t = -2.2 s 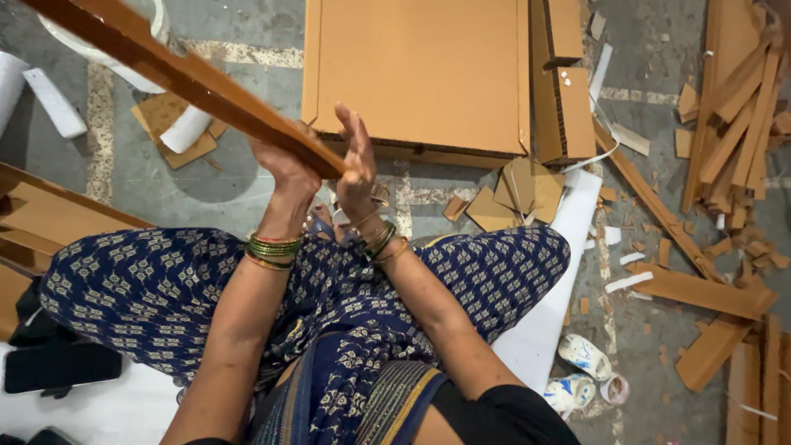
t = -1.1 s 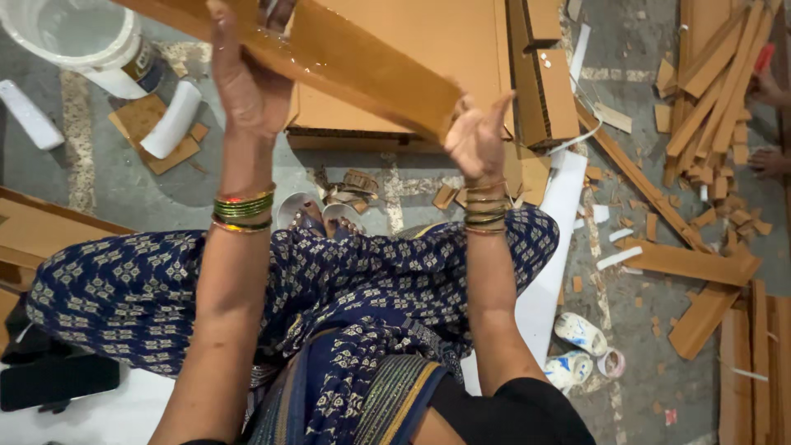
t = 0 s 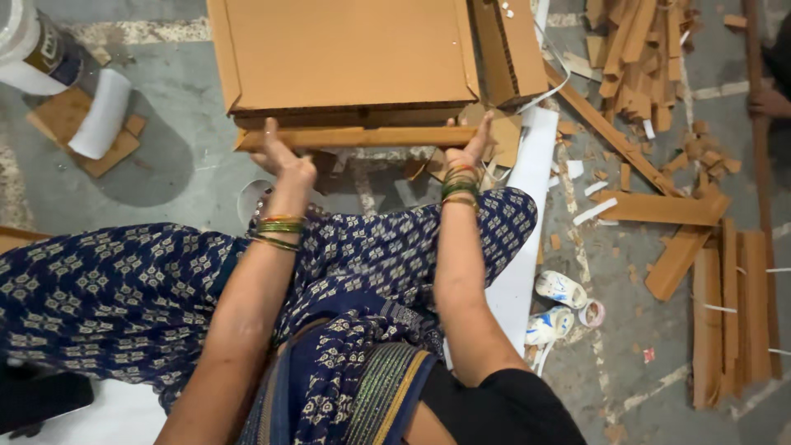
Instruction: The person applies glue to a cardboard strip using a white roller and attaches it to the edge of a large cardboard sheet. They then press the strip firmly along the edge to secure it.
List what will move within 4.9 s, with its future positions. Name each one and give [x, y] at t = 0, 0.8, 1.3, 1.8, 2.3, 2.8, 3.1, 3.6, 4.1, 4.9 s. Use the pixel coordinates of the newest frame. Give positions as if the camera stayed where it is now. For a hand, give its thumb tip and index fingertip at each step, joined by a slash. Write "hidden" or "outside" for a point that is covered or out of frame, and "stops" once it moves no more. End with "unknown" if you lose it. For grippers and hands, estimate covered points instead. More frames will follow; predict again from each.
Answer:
long folded cardboard edge strip: [358, 137] [341, 121] [337, 116] [336, 117] [340, 116] [336, 118] [335, 117] [338, 120] [339, 121] [329, 117]
left hand: [272, 122]/[252, 146] [225, 130]/[210, 133] [230, 134]/[211, 138] [220, 142]/[211, 132] [224, 127]/[220, 135] [222, 126]/[203, 131] [223, 124]/[214, 123] [225, 129]/[197, 132] [221, 132]/[176, 137] [175, 131]/[212, 120]
right hand: [491, 114]/[481, 114] [474, 96]/[446, 112] [457, 91]/[443, 100] [457, 93]/[449, 98] [459, 91]/[455, 98] [453, 97]/[459, 97] [451, 100]/[454, 100] [449, 99]/[452, 101] [448, 100]/[467, 102] [454, 92]/[469, 88]

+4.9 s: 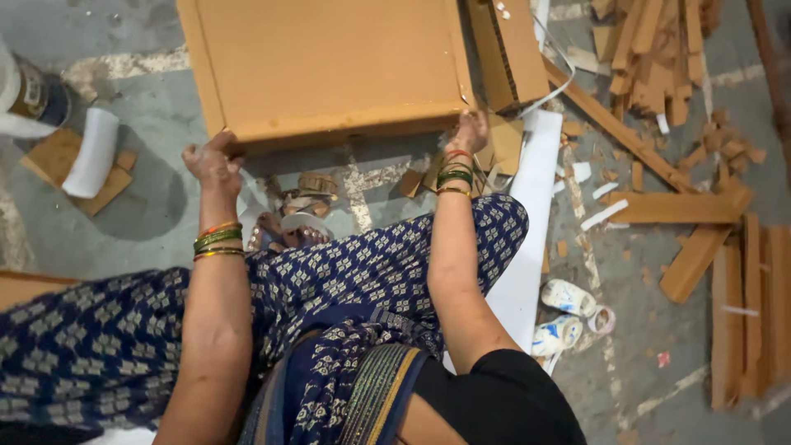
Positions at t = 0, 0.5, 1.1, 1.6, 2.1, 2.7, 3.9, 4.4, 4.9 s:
angled cardboard strip: [25, 288] [25, 288] outside [45, 0] outside hidden hidden hidden hidden
left hand: [193, 133]/[229, 124] [43, 119]/[48, 143] outside [76, 97]/[69, 96] outside [300, 99]/[283, 61] [305, 138]/[321, 102] [310, 132]/[326, 94] [371, 108]/[367, 79]
right hand: [470, 105]/[485, 101] [452, 88]/[486, 75] [443, 90]/[470, 74] [439, 90]/[465, 73] [432, 96]/[455, 76] [398, 93]/[411, 62] [493, 86]/[507, 83] [488, 96]/[543, 61] [554, 153]/[591, 151]

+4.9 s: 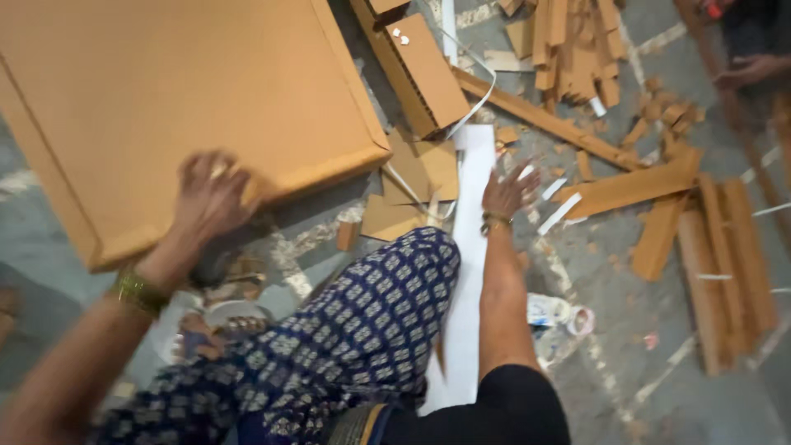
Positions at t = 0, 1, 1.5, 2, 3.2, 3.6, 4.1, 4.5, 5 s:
notched honeycomb cardboard block: [408, 56] [425, 41] [619, 17] [701, 80] stops
left hand: [272, 194]/[257, 165] [464, 110]/[498, 95] [601, 116]/[658, 118] [527, 44]/[578, 53] [1, 290]/outside [83, 294]/outside [201, 207]/[149, 175] [189, 184]/[140, 156] [190, 200]/[133, 176]
right hand: [491, 168]/[526, 157] [479, 190]/[515, 177] [479, 187]/[513, 175] [477, 190]/[510, 180] [438, 144]/[363, 102] [267, 201]/[288, 151] [226, 193]/[235, 146] [227, 171]/[235, 132] [290, 160]/[299, 128]

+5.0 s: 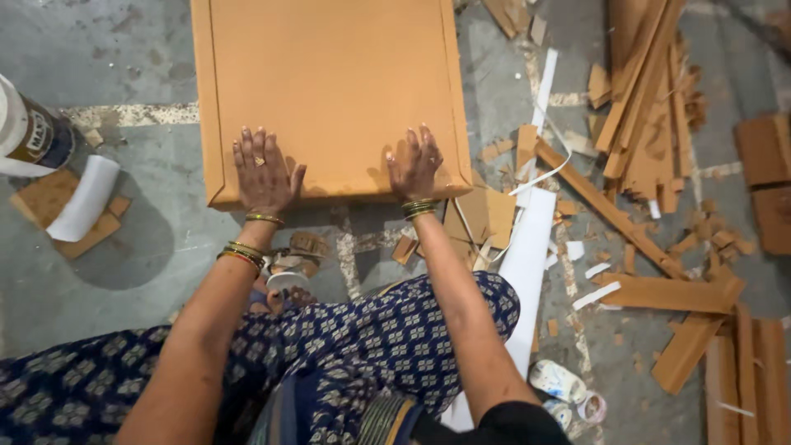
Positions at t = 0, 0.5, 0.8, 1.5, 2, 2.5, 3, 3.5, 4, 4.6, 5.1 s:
left hand: [302, 166]/[269, 135] [331, 144]/[298, 109] [346, 176]/[316, 139] [346, 167]/[320, 122] [378, 175]/[358, 138] [335, 175]/[311, 128] [270, 161]/[248, 122] [220, 151]/[166, 115] [281, 170]/[233, 122] [336, 149]/[304, 111] [404, 164]/[380, 126]
right hand: [391, 157]/[409, 133] [469, 133]/[485, 125] [451, 146]/[477, 136] [454, 149]/[480, 143] [449, 145]/[476, 137] [449, 142]/[480, 134] [447, 138]/[475, 130] [439, 142]/[463, 128] [449, 154]/[467, 138] [495, 146]/[497, 142] [459, 144]/[471, 141]

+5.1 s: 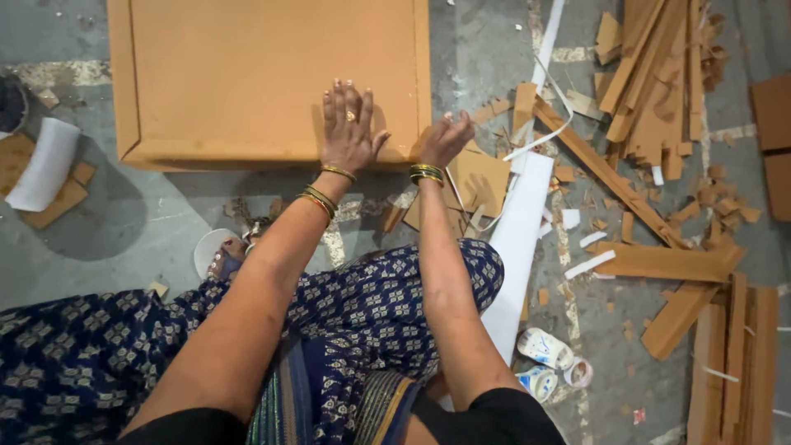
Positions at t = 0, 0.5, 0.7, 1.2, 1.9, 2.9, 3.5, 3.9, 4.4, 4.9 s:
left hand: [388, 133]/[364, 89] [370, 163]/[382, 135] [363, 169]/[374, 144] [346, 178]/[350, 115] [271, 162]/[277, 122] [249, 190]/[245, 104] [303, 188]/[300, 130] [362, 182]/[362, 125] [365, 175]/[362, 116] [353, 193]/[379, 143]
right hand: [451, 115]/[465, 112] [454, 118]/[474, 111] [434, 126]/[456, 116] [454, 110]/[471, 100] [388, 108]/[403, 93] [388, 118]/[402, 100] [399, 135]/[416, 119] [442, 132]/[460, 122] [456, 132]/[466, 119] [468, 167]/[464, 155]

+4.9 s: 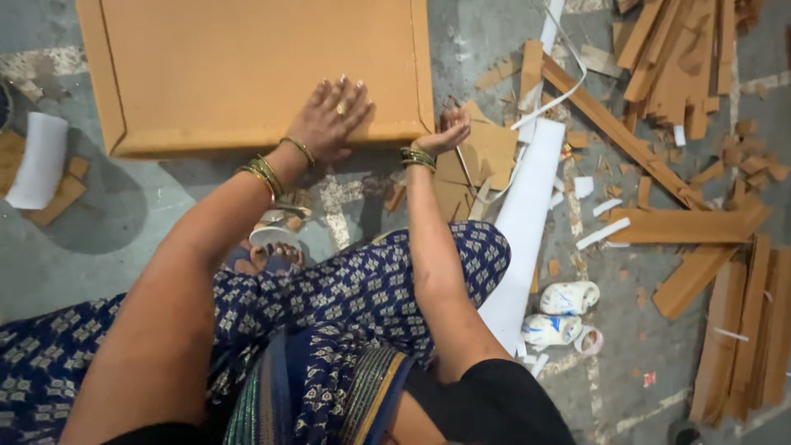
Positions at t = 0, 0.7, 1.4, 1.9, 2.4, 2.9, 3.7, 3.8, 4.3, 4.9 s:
left hand: [348, 153]/[370, 98] [332, 152]/[345, 82] [271, 94]/[216, 39] [241, 87]/[196, 48] [102, 99]/[120, 79] [116, 103]/[149, 90] [169, 89]/[164, 106] [167, 88]/[164, 103] [181, 107]/[176, 82] [235, 124]/[236, 95]
right hand: [467, 120]/[462, 109] [387, 78]/[405, 54] [380, 69]/[390, 46] [359, 75]/[369, 53] [353, 81]/[360, 55] [352, 76]/[365, 48] [353, 71]/[364, 42] [358, 63]/[367, 40] [380, 70]/[390, 50] [393, 68]/[399, 48]

